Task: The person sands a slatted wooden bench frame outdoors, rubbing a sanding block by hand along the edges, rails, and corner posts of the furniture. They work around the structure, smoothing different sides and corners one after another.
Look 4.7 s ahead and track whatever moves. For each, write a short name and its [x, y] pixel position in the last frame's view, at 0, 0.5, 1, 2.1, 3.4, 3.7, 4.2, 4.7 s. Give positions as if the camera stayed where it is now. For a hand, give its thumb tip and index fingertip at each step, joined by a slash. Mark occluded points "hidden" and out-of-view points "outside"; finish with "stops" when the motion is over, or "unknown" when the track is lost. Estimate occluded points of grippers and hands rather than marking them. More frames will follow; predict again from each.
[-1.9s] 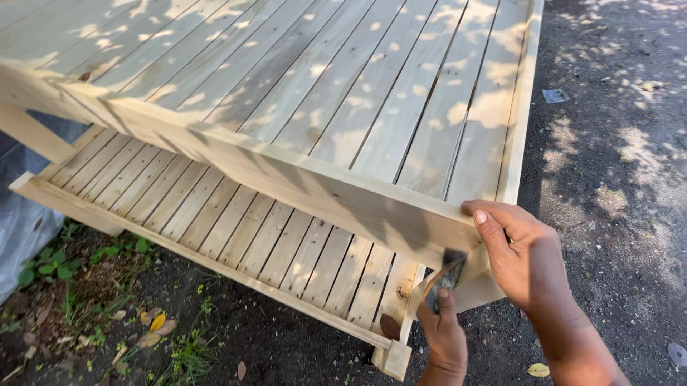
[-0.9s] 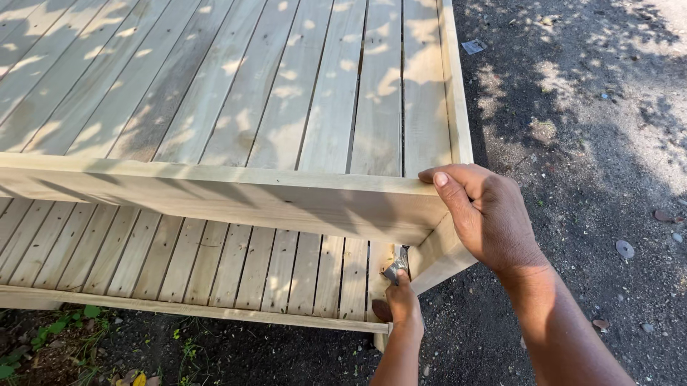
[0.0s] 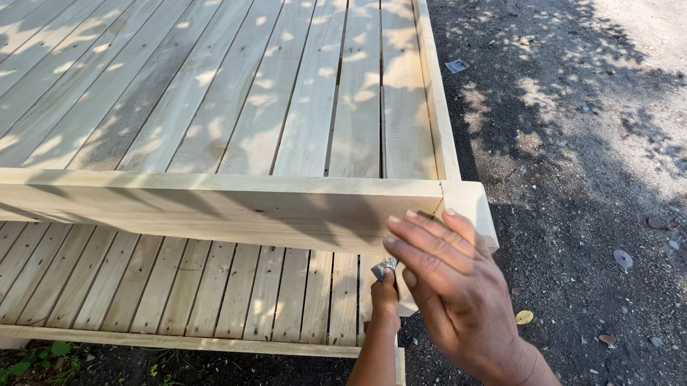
dark gray sandpaper sheet: [383, 268] [382, 267] [379, 270] [379, 271] [377, 265] [378, 276] [361, 260] [330, 255]
left hand: [391, 261]/[408, 275] [391, 258]/[407, 264] [383, 267]/[390, 276] [383, 261]/[398, 269] [385, 244]/[403, 252] [359, 270]/[373, 254] [329, 247]/[345, 219] [290, 249]/[309, 224]
right hand: [408, 264]/[388, 239] [438, 297]/[413, 273] [412, 292]/[393, 274] [428, 285]/[403, 271] [432, 269]/[398, 270] [434, 248]/[399, 248] [429, 234]/[392, 244] [397, 212]/[369, 220]

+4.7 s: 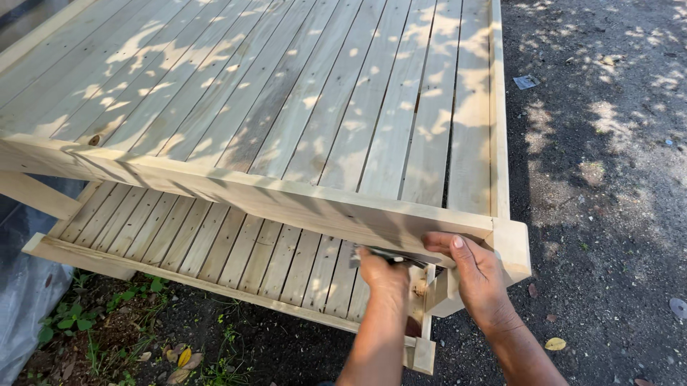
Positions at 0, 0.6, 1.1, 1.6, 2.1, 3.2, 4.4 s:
dark gray sandpaper sheet: [386, 256] [257, 224] [221, 212] [203, 215] [229, 219] [171, 204] [235, 216]
left hand: [355, 245]/[372, 227] [237, 213]/[259, 200] [205, 205]/[230, 187] [186, 214]/[203, 206] [192, 210]/[210, 192] [145, 197]/[166, 182] [202, 202]/[223, 189]
right hand: [456, 235]/[429, 236] [382, 189]/[362, 188] [368, 185]/[357, 190] [351, 192]/[354, 203] [333, 175]/[323, 180] [203, 155]/[212, 168] [224, 154]/[233, 167]

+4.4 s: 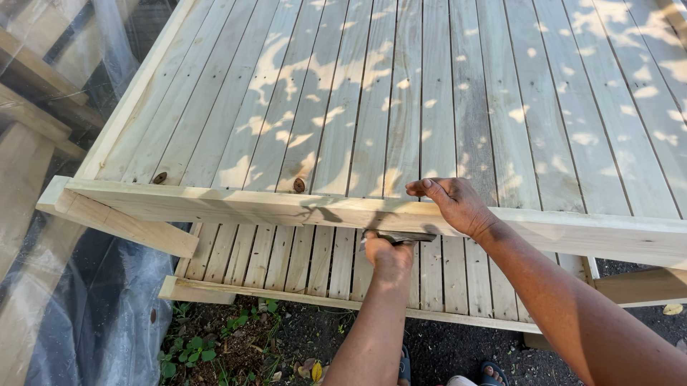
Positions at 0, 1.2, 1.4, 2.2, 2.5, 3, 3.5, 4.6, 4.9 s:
dark gray sandpaper sheet: [397, 236] [249, 193] [341, 197] [396, 198] [613, 213] [562, 223] [466, 204] [530, 221] [424, 209]
left hand: [361, 226]/[373, 209] [289, 196]/[288, 169] [373, 215]/[379, 182] [429, 211]/[434, 188] [649, 245]/[663, 221] [575, 254]/[628, 238] [470, 226]/[491, 199] [533, 241]/[562, 219] [435, 228]/[451, 204]
right hand: [422, 180]/[410, 189] [471, 164]/[447, 162] [522, 156]/[491, 153] [682, 180]/[660, 178] outside/[659, 175] outside/[676, 181] outside/[661, 183] [678, 186]/[674, 195] [682, 183]/[671, 193]

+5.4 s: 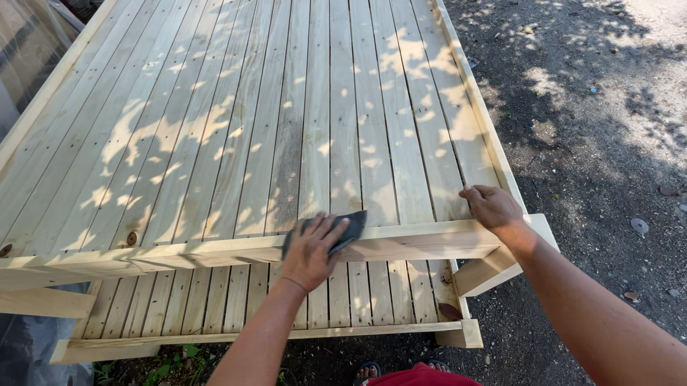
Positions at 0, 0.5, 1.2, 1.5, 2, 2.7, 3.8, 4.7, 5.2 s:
dark gray sandpaper sheet: [330, 232] [399, 228] [453, 227] [352, 231] [407, 226] [369, 234] [322, 235] [193, 246] [150, 252]
left hand: [342, 248]/[348, 219] [427, 253]/[447, 224] [464, 257]/[483, 223] [377, 248]/[387, 216] [436, 224]/[445, 213] [398, 236]/[406, 214] [338, 243]/[353, 218] [220, 254]/[224, 223] [184, 240]/[179, 221]
right hand: [467, 186]/[461, 195] [489, 169]/[463, 179] [503, 159]/[470, 171] [494, 159]/[463, 169] [491, 166]/[464, 171] [484, 166]/[463, 176] [415, 187]/[411, 192] [329, 200]/[339, 198] [331, 203]/[339, 206]

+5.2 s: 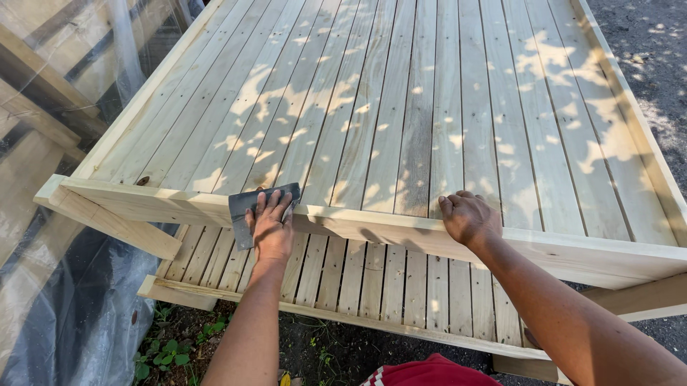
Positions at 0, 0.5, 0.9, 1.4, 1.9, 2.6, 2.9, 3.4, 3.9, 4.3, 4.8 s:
dark gray sandpaper sheet: [262, 210] [263, 209] [286, 210] [286, 207] [298, 212] [241, 206] [261, 208] [186, 202] [146, 198] [189, 197] [198, 201]
left hand: [294, 205]/[291, 187] [296, 201]/[294, 185] [315, 217]/[319, 198] [300, 225]/[312, 201] [314, 221]/[327, 204] [264, 213]/[273, 198] [286, 225]/[292, 201] [223, 197]/[220, 181] [180, 182]/[182, 171] [218, 197]/[223, 185] [222, 201]/[230, 196]
right hand: [444, 198]/[445, 204] [447, 195]/[449, 200] [418, 191]/[422, 192] [369, 190]/[376, 190] [346, 185]/[358, 182] [356, 187]/[366, 188] [348, 189]/[356, 186] [327, 188]/[338, 178] [305, 189]/[312, 183] [285, 184]/[297, 188] [273, 183]/[284, 182]

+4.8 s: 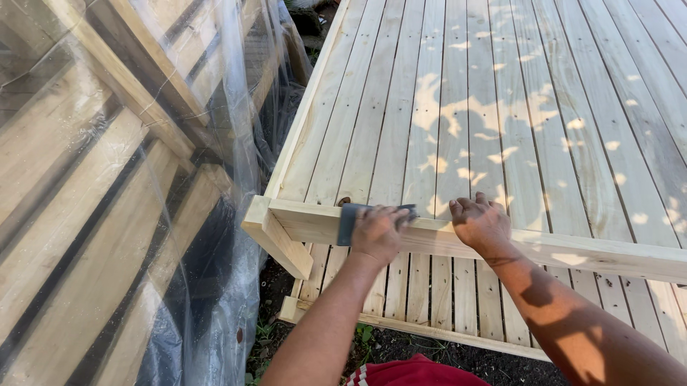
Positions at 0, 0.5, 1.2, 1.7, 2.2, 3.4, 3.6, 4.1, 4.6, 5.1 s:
dark gray sandpaper sheet: [369, 221] [330, 221] [295, 217] [315, 219] [362, 217] [296, 213] [302, 213] [312, 185] [266, 205] [273, 201]
left hand: [403, 222]/[402, 215] [367, 213]/[364, 216] [327, 210]/[328, 209] [355, 214]/[355, 214] [389, 234]/[395, 217] [330, 213]/[329, 220] [330, 215]/[334, 209] [316, 194]/[322, 175] [289, 203]/[283, 187] [278, 203]/[275, 194]
right hand: [454, 202]/[455, 199] [459, 204]/[467, 202] [461, 208]/[464, 209] [452, 202]/[455, 203] [470, 183]/[454, 188] [428, 181]/[422, 186] [420, 184]/[421, 189] [418, 190]/[431, 194] [329, 214]/[336, 195] [301, 215]/[312, 202]

